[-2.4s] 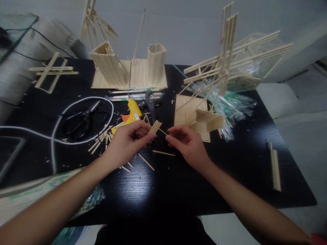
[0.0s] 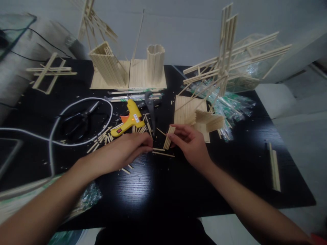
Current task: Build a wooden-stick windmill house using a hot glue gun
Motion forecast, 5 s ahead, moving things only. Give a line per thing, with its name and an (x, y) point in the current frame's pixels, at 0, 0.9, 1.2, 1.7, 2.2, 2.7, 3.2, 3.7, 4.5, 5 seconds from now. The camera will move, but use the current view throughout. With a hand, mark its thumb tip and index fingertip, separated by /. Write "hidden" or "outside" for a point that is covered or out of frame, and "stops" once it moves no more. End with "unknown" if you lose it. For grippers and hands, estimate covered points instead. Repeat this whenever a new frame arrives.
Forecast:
yellow hot glue gun: (132, 116) (132, 116) (132, 116) (132, 116) (132, 116) (132, 116) (132, 116) (133, 115) (128, 113) (127, 125)
left hand: (150, 149)/(149, 151) (160, 140)/(161, 139) (164, 139)/(165, 137) (161, 137)/(162, 136) (160, 138)/(163, 137) (162, 138)/(163, 138) (161, 137)/(162, 138) (132, 119)/(130, 112) (128, 123)/(127, 114) (129, 129)/(133, 140)
right hand: (167, 135)/(169, 128) (161, 145)/(162, 137) (164, 140)/(168, 136) (162, 140)/(167, 136) (161, 141)/(166, 136) (159, 142)/(165, 137) (159, 141)/(165, 137) (160, 144)/(166, 133) (168, 134)/(170, 124) (170, 134)/(170, 122)

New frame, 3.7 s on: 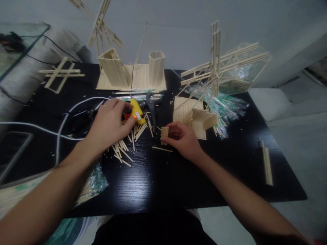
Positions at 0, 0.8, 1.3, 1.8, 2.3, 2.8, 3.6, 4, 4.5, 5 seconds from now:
yellow hot glue gun: (135, 113) (131, 110) (131, 120) (133, 127) (133, 127) (132, 124) (129, 119) (125, 111) (127, 112) (130, 112)
small panel of glued wooden sticks: (165, 135) (168, 132) (168, 130) (168, 130) (168, 131) (166, 132) (165, 134) (164, 137) (168, 130) (170, 128)
left hand: (134, 116)/(133, 110) (131, 119)/(130, 112) (132, 123)/(135, 134) (136, 134)/(134, 141) (136, 133)/(132, 141) (135, 131)/(130, 140) (130, 126)/(126, 136) (132, 117)/(129, 123) (125, 122)/(123, 112) (156, 141)/(156, 126)
right hand: (160, 139)/(166, 130) (168, 129)/(169, 121) (169, 129)/(170, 119) (169, 129)/(171, 120) (168, 130)/(169, 121) (167, 132)/(168, 122) (166, 134)/(166, 124) (165, 136)/(165, 125) (167, 130)/(169, 127) (169, 127)/(172, 126)

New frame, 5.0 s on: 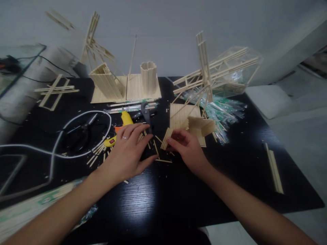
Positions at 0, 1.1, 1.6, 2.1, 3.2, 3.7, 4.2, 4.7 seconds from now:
small panel of glued wooden sticks: (167, 139) (167, 138) (168, 137) (164, 142) (160, 146) (159, 147) stops
short wooden stick: (156, 149) (165, 151) (157, 146) (150, 148) (149, 150) (150, 150) (151, 150) (152, 149)
left hand: (153, 153)/(152, 137) (156, 147)/(158, 145) (148, 147)/(151, 147) (152, 146)/(149, 139) (151, 146)/(148, 131) (153, 145)/(149, 129) (154, 144)/(150, 131) (156, 144)/(153, 139)
right hand: (165, 139)/(168, 136) (166, 137)/(170, 136) (167, 137)/(170, 135) (162, 142)/(164, 141) (159, 147)/(160, 144) (157, 149)/(157, 146) stops

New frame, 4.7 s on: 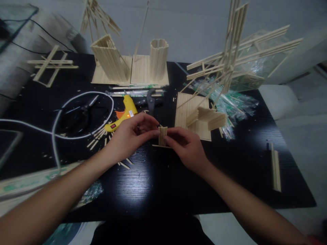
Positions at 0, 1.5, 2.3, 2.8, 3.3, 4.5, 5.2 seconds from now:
small panel of glued wooden sticks: (163, 136) (164, 133) (164, 133) (164, 133) (165, 133) (170, 129) (171, 130)
left hand: (162, 133)/(158, 127) (158, 134)/(160, 133) (158, 133)/(161, 134) (158, 134)/(161, 134) (159, 134)/(161, 135) (157, 132)/(149, 139) (160, 138)/(159, 133)
right hand: (164, 138)/(163, 135) (163, 136)/(162, 135) (163, 136)/(162, 136) (163, 136)/(162, 135) (164, 136)/(162, 135) (170, 130)/(172, 128) (170, 131)/(173, 129)

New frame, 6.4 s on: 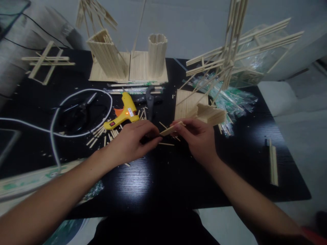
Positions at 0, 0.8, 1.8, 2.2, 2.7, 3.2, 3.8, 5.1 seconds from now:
yellow hot glue gun: (126, 110) (126, 110) (126, 110) (126, 110) (128, 107) (129, 107) hidden (133, 120)
small panel of glued wooden sticks: (170, 129) (170, 132) (174, 123) (174, 123) (175, 123) (176, 121) (171, 125) (170, 127)
left hand: (159, 138)/(157, 138) (159, 138)/(158, 139) (135, 113)/(133, 113) (135, 113)/(130, 118) (125, 110)/(118, 100) (128, 117)/(125, 110) unknown
right hand: (173, 124)/(174, 124) (182, 119)/(175, 112) (176, 121)/(177, 126) (176, 121)/(177, 126) (178, 120)/(178, 126) (175, 121)/(176, 123) (172, 126)/(171, 123) (171, 127)/(170, 125)

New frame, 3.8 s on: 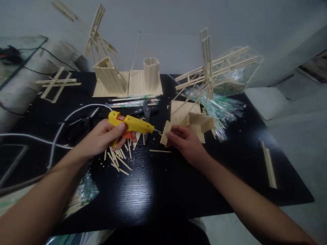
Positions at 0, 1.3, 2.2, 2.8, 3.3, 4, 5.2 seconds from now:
yellow hot glue gun: hidden (130, 130) (128, 124) (118, 111) (130, 121) stops
small panel of glued wooden sticks: (166, 133) (165, 135) (163, 139) (162, 142) (166, 133) (169, 131) (158, 142)
short wooden stick: (160, 151) (160, 151) (160, 151) (160, 151) (160, 151) (161, 147) (149, 145)
right hand: (166, 134)/(166, 132) (166, 135)/(165, 134) (164, 139)/(162, 136) (163, 143)/(162, 139) (167, 134)/(168, 133) (168, 131)/(171, 131) (155, 146)/(158, 142)

